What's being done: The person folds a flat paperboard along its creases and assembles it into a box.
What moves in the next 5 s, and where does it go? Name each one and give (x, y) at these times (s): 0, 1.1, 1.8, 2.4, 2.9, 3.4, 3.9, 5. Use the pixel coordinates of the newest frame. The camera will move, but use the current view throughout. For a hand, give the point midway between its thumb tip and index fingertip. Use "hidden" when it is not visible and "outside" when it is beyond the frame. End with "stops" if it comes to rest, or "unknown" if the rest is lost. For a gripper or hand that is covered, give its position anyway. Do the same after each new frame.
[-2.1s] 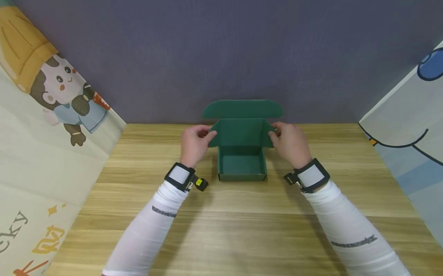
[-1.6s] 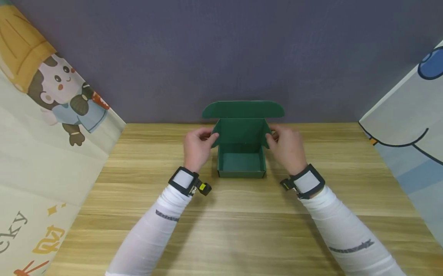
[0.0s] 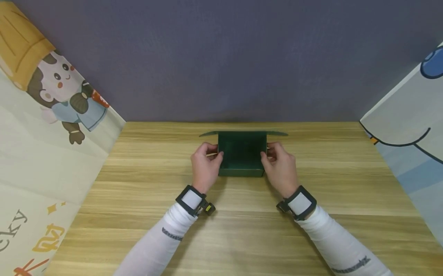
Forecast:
left hand: (222, 151) (215, 152) (216, 146) (220, 154) (221, 157) stops
right hand: (266, 150) (271, 156) (276, 149) (268, 154) (266, 158) (265, 160) stops

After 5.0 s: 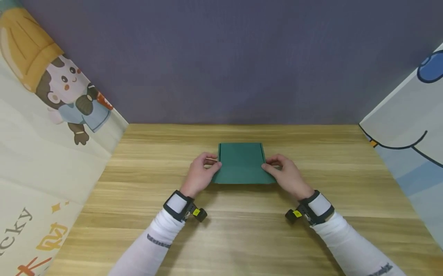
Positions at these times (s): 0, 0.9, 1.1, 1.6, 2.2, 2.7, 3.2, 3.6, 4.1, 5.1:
green cardboard box: (242, 162) (239, 153) stops
left hand: (221, 161) (216, 152) (218, 152) (219, 153) (219, 156) (212, 145) (214, 145) (218, 147) (220, 148) (221, 149)
right hand: (266, 163) (271, 151) (268, 154) (266, 155) (274, 151) (272, 141) (267, 144) (267, 145) stops

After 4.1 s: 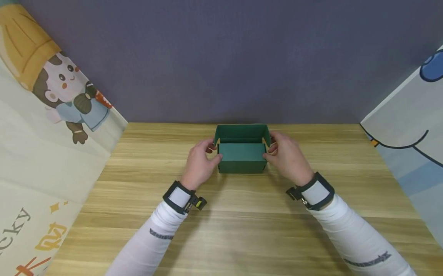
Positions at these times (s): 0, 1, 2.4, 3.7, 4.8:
right hand: (267, 145) (266, 148) (267, 147) (270, 147) (269, 155)

